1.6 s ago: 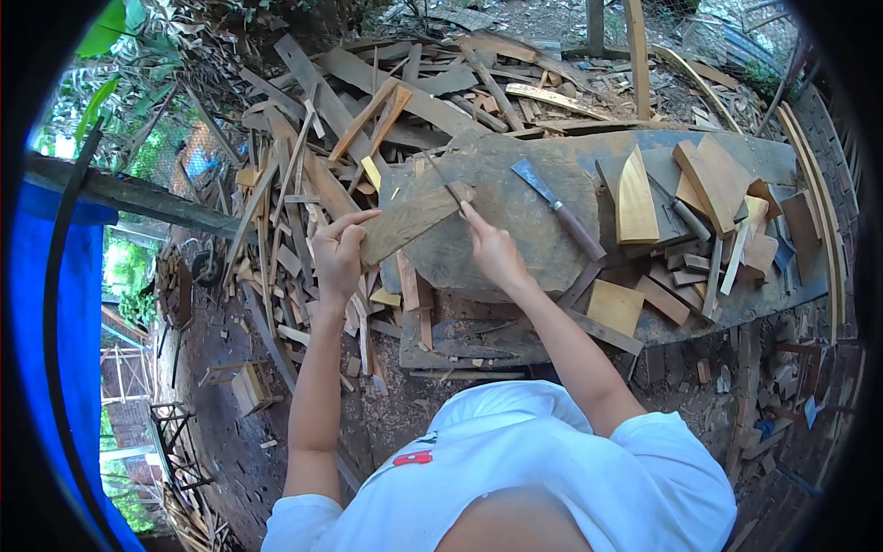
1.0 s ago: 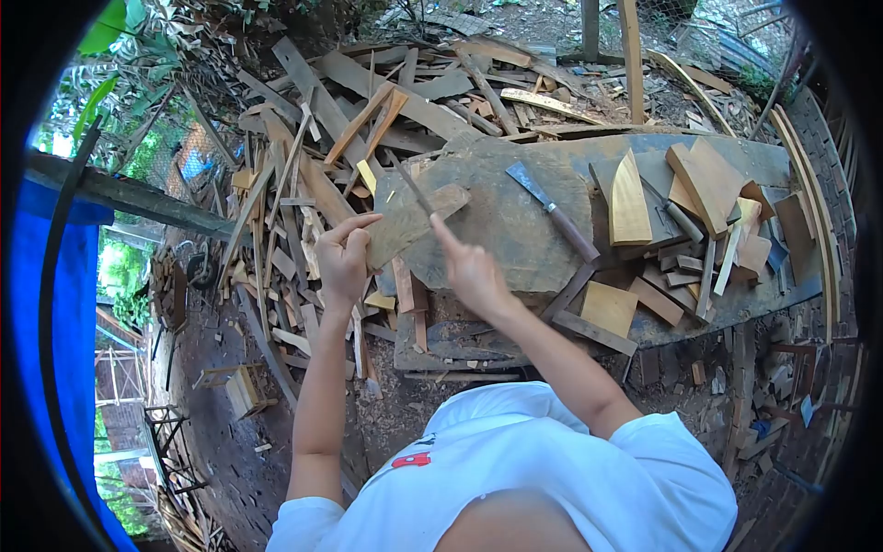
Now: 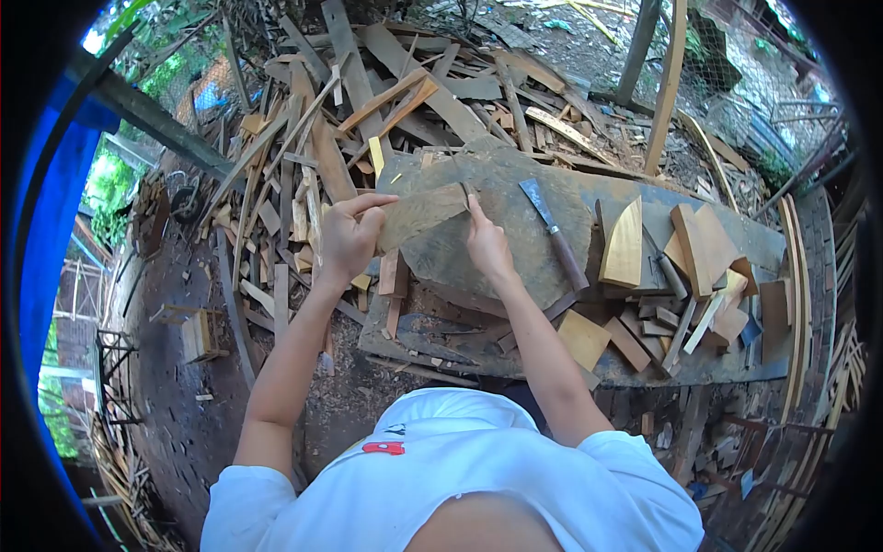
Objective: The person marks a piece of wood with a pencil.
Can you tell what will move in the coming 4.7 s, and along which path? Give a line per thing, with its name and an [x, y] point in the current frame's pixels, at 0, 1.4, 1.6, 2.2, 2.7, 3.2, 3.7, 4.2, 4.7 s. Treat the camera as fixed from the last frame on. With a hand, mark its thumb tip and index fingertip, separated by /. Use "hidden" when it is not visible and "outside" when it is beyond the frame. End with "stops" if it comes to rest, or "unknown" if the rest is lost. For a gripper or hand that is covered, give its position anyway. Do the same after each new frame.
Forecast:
long thin metal file: [464, 190] [457, 193] [468, 190] [438, 188] [459, 182] [444, 177] [444, 185] [472, 178] [465, 180]
left hand: [376, 211]/[393, 201] [367, 214]/[386, 200] [369, 211]/[388, 199] [357, 209]/[380, 201] [367, 212]/[386, 204] [366, 198]/[387, 191] [361, 201]/[384, 192] [368, 203]/[393, 197] [358, 197]/[382, 192]
right hand: [473, 220]/[472, 194] [471, 238]/[469, 207] [476, 226]/[475, 198] [464, 240]/[460, 207] [471, 223]/[470, 194] [461, 238]/[459, 199] [463, 260]/[460, 217] [479, 241]/[478, 204] [478, 247]/[477, 207]

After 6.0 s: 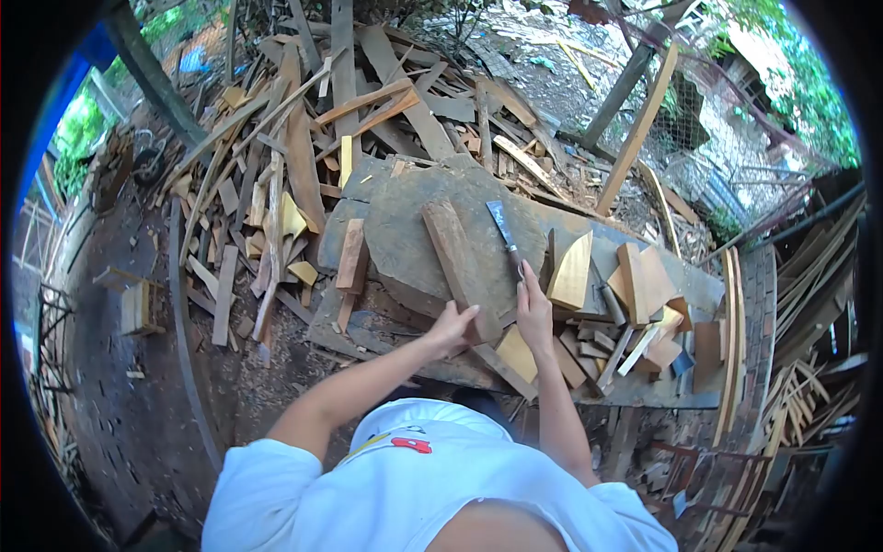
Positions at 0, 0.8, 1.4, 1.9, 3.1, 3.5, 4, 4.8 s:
tapered brown wood block: [458, 268] [449, 281] [399, 343] [387, 337] [425, 227] [433, 224] [455, 219] [466, 214]
long thin metal file: [517, 258] [542, 307] [562, 320] [562, 296] [429, 201] [428, 193] [452, 185] [461, 186]
left hand: [473, 300]/[466, 305] [431, 228]/[400, 207] [348, 298]/[339, 304] [327, 291]/[325, 294] [360, 209]/[360, 213] [405, 211]/[383, 202] [430, 209]/[412, 191] [440, 201]/[429, 182]
right hand: [522, 284]/[528, 259] [541, 335]/[548, 320] [551, 347]/[555, 335] [556, 337]/[560, 325] [447, 254]/[437, 223] [453, 252]/[438, 222] [464, 232]/[459, 202] [471, 260]/[466, 223]

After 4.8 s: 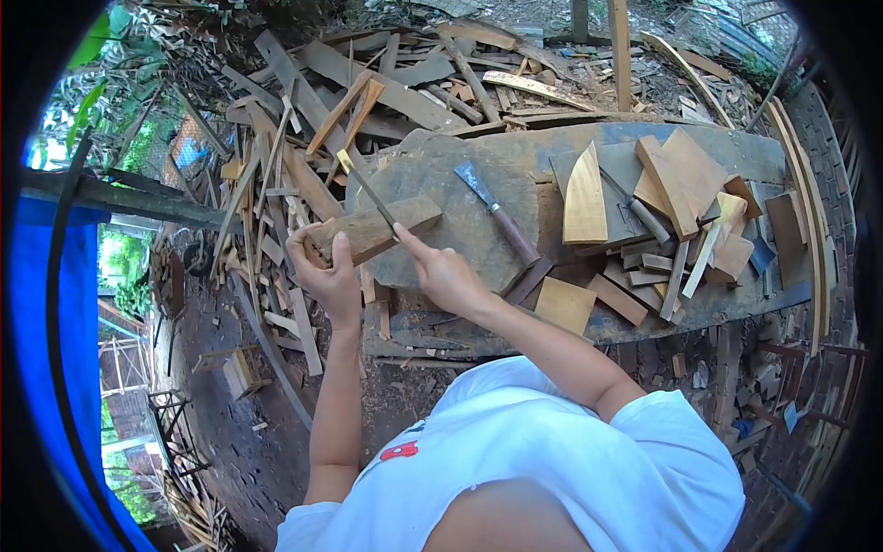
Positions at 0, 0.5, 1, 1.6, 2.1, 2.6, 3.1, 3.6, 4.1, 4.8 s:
long thin metal file: [373, 196] [382, 187] [366, 203] [369, 191] [369, 202] [389, 188] [391, 204] [386, 192] [350, 223] [350, 220]
left hand: [338, 236]/[319, 226] [333, 233]/[314, 227] [327, 242]/[306, 236] [326, 245]/[306, 239] [325, 251]/[306, 244] [333, 254]/[312, 245] [324, 251]/[304, 242] [334, 247]/[316, 237] [335, 248]/[313, 233] [326, 246]/[306, 233]
right hand: [418, 260]/[398, 226] [417, 235]/[405, 203] [409, 260]/[394, 231] [409, 241]/[396, 212] [417, 259]/[403, 233] [424, 239]/[414, 211] [431, 256]/[417, 230] [419, 245]/[405, 214] [389, 271]/[369, 233] [389, 265]/[370, 230]

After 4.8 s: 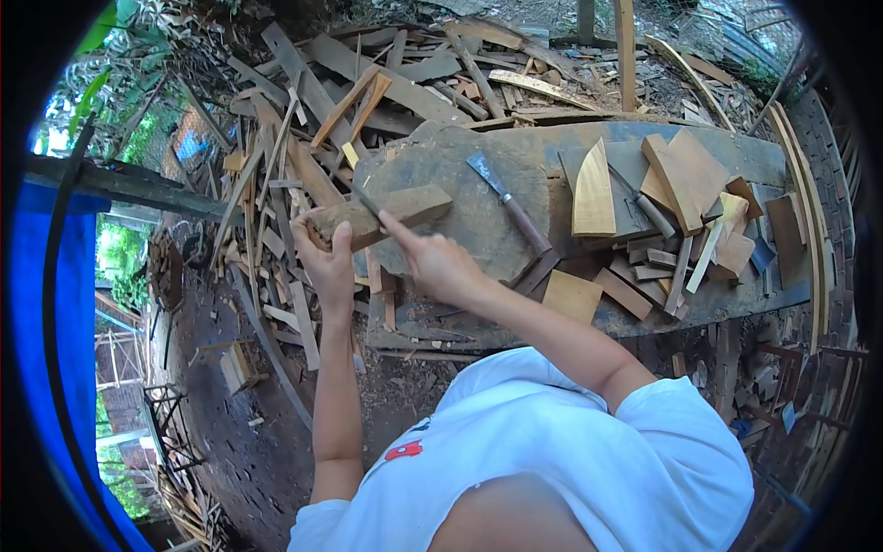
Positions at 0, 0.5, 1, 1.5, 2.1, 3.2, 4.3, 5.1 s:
tapered brown wood block: [378, 217] [377, 216] [375, 218] [376, 219] [378, 217] [383, 242] [384, 241] [392, 238]
long thin metal file: [367, 201] [371, 180] [380, 188] [416, 179] [430, 193] [417, 190] [419, 202] [405, 212]
left hand: [343, 225]/[323, 212] [342, 220]/[323, 206] [338, 222]/[320, 208] [342, 227]/[321, 215] [337, 225]/[320, 215] [330, 258]/[337, 250] [333, 264]/[339, 257] [350, 262]/[358, 256]
right hand: [405, 248]/[387, 212] [407, 224]/[389, 189] [427, 242]/[413, 211] [442, 220]/[431, 193] [453, 234]/[441, 205] [448, 233]/[435, 204] [454, 240]/[439, 209] [440, 250]/[420, 219]

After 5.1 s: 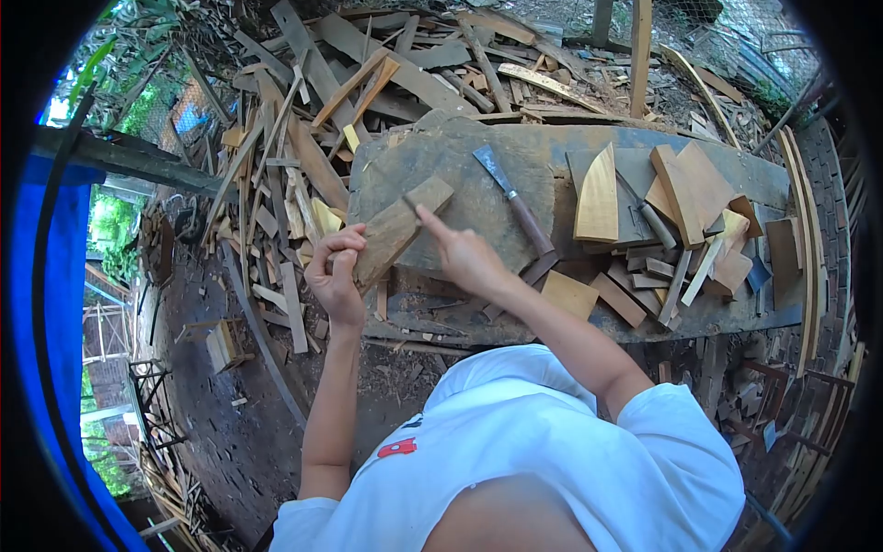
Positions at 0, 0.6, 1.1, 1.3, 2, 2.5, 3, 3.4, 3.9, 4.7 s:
tapered brown wood block: [395, 229] [401, 224] [397, 228] [398, 224] [403, 224] [395, 226] [387, 231] [387, 234] [395, 239] [434, 262]
long thin metal file: [408, 201] [405, 174] [419, 182] [432, 175] [445, 177] [424, 188] [415, 190] [386, 184] [405, 192] [423, 194]
left hand: [349, 251]/[358, 246] [359, 248]/[369, 245] [356, 247]/[364, 245] [358, 247]/[366, 245] [360, 251]/[368, 250] [344, 251]/[352, 248] [335, 249]/[342, 244] [332, 249]/[339, 243] [346, 260]/[353, 256] [365, 271]/[363, 251]
right hand: [442, 244]/[423, 210] [447, 233]/[434, 198] [451, 232]/[441, 203] [453, 218]/[446, 190] [457, 212]/[454, 191] [454, 238]/[445, 208] [442, 231]/[428, 199] [432, 240]/[416, 204] [455, 255]/[435, 217] [433, 244]/[438, 233]

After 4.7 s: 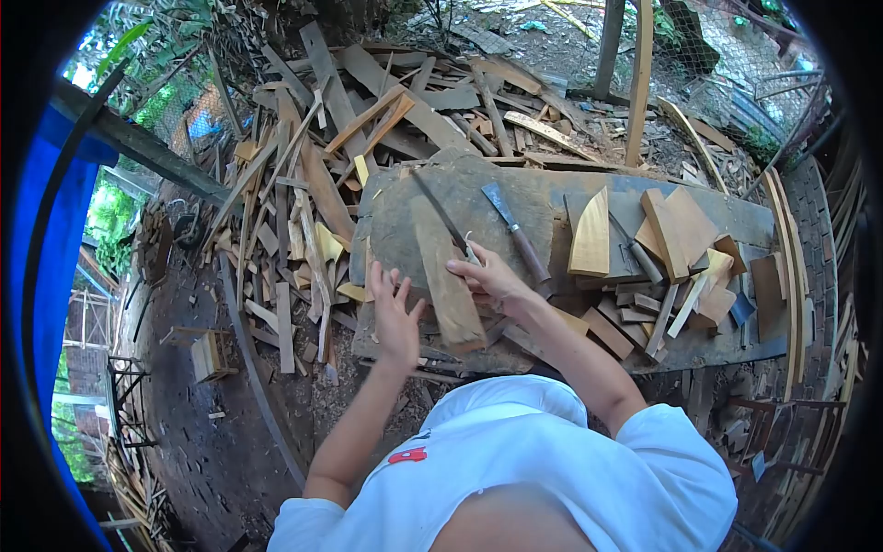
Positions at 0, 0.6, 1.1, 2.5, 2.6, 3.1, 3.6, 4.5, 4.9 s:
tapered brown wood block: [446, 276] [377, 233] [381, 248] [412, 227] [414, 227] [409, 230] [412, 230] [410, 216] [411, 213]
long thin metal file: [441, 214] [509, 164] [546, 202] [414, 196] [411, 203] [415, 198] [396, 207] [422, 194] [433, 198]
left hand: [384, 276]/[379, 262] [335, 213]/[324, 209] [292, 249]/[296, 233] [359, 225]/[358, 217] [363, 228]/[363, 221] [349, 224]/[347, 219] [358, 225]/[355, 218] [350, 193]/[349, 188] [352, 188]/[351, 182]
right hand: [447, 258]/[450, 251] [515, 196]/[512, 183] [559, 249]/[553, 241] [452, 247]/[444, 218] [451, 258]/[439, 228] [449, 250]/[439, 216] [442, 261]/[427, 226] [452, 247]/[445, 215] [467, 250]/[458, 220]

